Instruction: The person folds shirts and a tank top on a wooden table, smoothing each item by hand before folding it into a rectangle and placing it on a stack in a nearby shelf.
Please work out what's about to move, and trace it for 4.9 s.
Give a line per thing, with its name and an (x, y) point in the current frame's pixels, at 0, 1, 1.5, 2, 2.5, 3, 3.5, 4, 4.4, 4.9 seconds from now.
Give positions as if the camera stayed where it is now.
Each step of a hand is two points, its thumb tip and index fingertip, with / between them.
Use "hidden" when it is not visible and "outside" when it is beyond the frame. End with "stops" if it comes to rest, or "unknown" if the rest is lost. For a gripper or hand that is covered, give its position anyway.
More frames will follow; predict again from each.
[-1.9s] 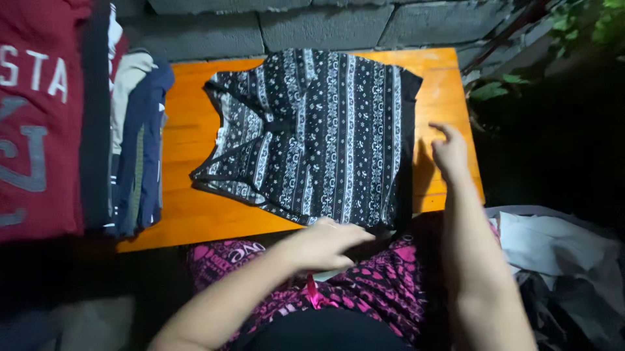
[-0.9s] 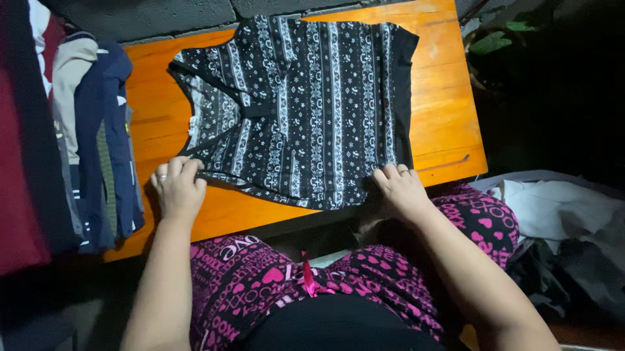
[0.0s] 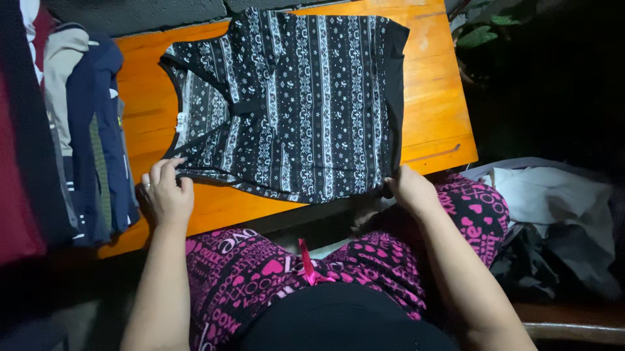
black and white patterned tank top: (293, 109) outside (285, 87) (284, 107) (268, 76) (277, 92) (295, 108) (296, 112) (312, 108) (309, 116)
left hand: (181, 176)/(181, 163) outside (151, 172)/(160, 160) (178, 203)/(182, 194) (149, 141)/(144, 134) (185, 105)/(172, 89) (241, 73)/(229, 59) (235, 138)/(232, 135) (314, 132)/(304, 109) (224, 124)/(180, 108)
right hand: (385, 180)/(398, 174) outside (457, 108)/(452, 99) (433, 141)/(431, 138) (402, 87)/(406, 71) (393, 51)/(394, 40) (372, 51)/(379, 39) (410, 103)/(405, 94) (358, 116)/(355, 96) (371, 98)/(389, 70)

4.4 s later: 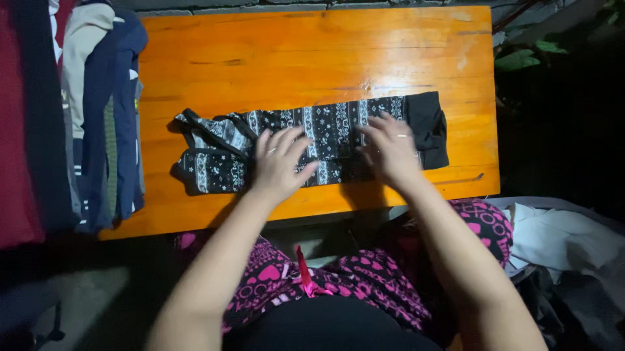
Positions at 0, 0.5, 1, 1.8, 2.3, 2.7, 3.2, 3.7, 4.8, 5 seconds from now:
black and white patterned tank top: (317, 143) (312, 146) (310, 140) (295, 152) (272, 154) (271, 152) (291, 168) (313, 206) outside outside
left hand: (319, 165)/(309, 140) (224, 150)/(178, 132) (232, 162)/(228, 156) (261, 157)/(272, 148) (199, 157)/(179, 135) (280, 176)/(274, 166) (271, 183)/(290, 185) (293, 227)/(322, 210) outside outside
right hand: (365, 150)/(363, 129) (379, 125)/(400, 97) (426, 131)/(440, 107) (376, 137)/(379, 116) (359, 145)/(360, 128) (316, 165)/(315, 125) (287, 239)/(279, 203) (394, 229)/(326, 210) outside outside

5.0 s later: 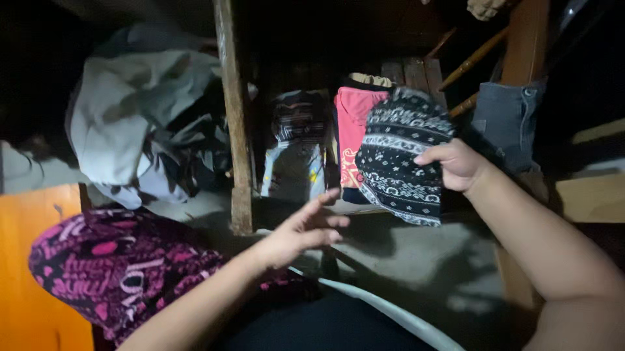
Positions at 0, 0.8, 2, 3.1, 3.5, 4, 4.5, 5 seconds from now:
black and white patterned tank top: (402, 156) (369, 136) (344, 129) stops
gray-green T-shirt: (186, 132) (186, 132) (186, 132) (186, 132) (186, 132) (159, 108) (31, 29) outside
left hand: (331, 236)/(336, 191) (336, 222)/(335, 184) (36, 236)/outside (41, 195)/outside (38, 194)/outside (27, 195)/outside (30, 193)/outside (4, 265)/(1, 246)
right hand: (416, 158)/(393, 134) (388, 174)/(395, 141) (139, 126)/(93, 92) (139, 183)/(140, 170) (147, 186)/(150, 177) (130, 164)/(117, 134) outside outside

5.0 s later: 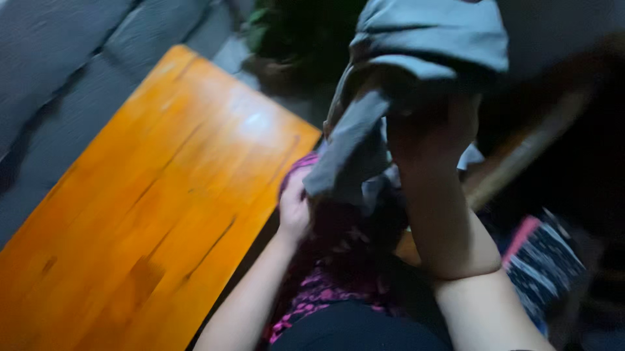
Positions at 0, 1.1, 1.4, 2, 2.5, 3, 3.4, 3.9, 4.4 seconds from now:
gray-green T-shirt: (400, 68) (200, 185) (186, 173) (175, 196) outside (122, 230) (128, 216) (181, 213) outside
left hand: (318, 188)/(320, 171) (166, 259)/(150, 256) (153, 268)/(148, 252) (67, 305)/(59, 292) outside (148, 336)/(121, 327) outside (88, 205)/(92, 204) outside
right hand: (468, 93)/(424, 58) (182, 148)/(181, 140) (162, 261)/(136, 251) (135, 139)/(124, 131) (78, 27)/(72, 16) (216, 167)/(205, 162) (183, 95)/(191, 72) (216, 120)/(218, 112) outside

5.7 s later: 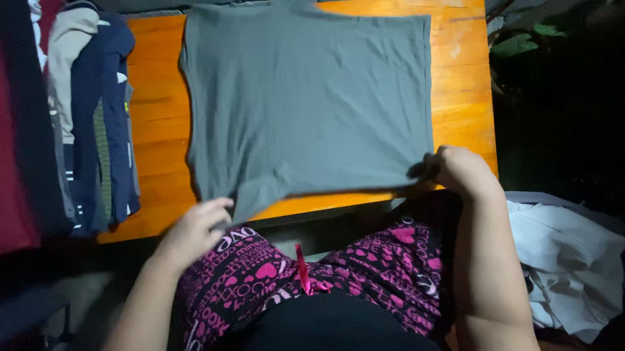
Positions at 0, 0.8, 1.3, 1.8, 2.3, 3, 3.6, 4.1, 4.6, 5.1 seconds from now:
gray-green T-shirt: (303, 105) (298, 112) (293, 106) (319, 116) (317, 114) (320, 118) (320, 114) (312, 118) (323, 121) (326, 125)
left hand: (219, 226)/(225, 219) (195, 144)/(178, 127) (204, 167)/(185, 138) (255, 126)/(240, 117) (245, 133)/(241, 129) (237, 147)/(240, 149) (262, 148)/(261, 135) (281, 158)/(252, 124) (277, 107)/(250, 77) (239, 73)/(236, 74)
right hand: (431, 171)/(428, 168) (423, 117)/(434, 101) (420, 142)/(428, 110) (326, 141)/(332, 129) (313, 126)/(315, 119) (324, 156)/(311, 153) (386, 143)/(393, 131) (404, 115)/(435, 96) (409, 93)/(414, 78) (409, 90)/(416, 73)

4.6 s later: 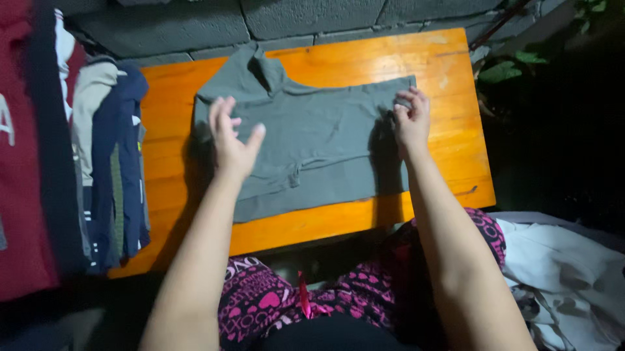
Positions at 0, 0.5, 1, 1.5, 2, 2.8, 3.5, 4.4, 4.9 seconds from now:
gray-green T-shirt: (308, 141) (312, 142) (297, 165) (319, 187) (313, 184) (308, 169) (284, 173) (275, 166) (277, 166)
left hand: (259, 130)/(228, 101) (221, 93)/(218, 94) (201, 188)/(196, 175) (305, 190)/(300, 173) (268, 180)/(248, 152) (337, 203)/(325, 160) (255, 167)/(269, 149) (301, 180)/(284, 147) (274, 169)/(237, 143)
right hand: (396, 106)/(400, 91) (396, 103)/(403, 85) (427, 138)/(425, 115) (340, 180)/(336, 163) (401, 147)/(420, 123) (416, 144)/(430, 123) (358, 158)/(354, 135) (301, 185)/(292, 156) (323, 166)/(340, 129)

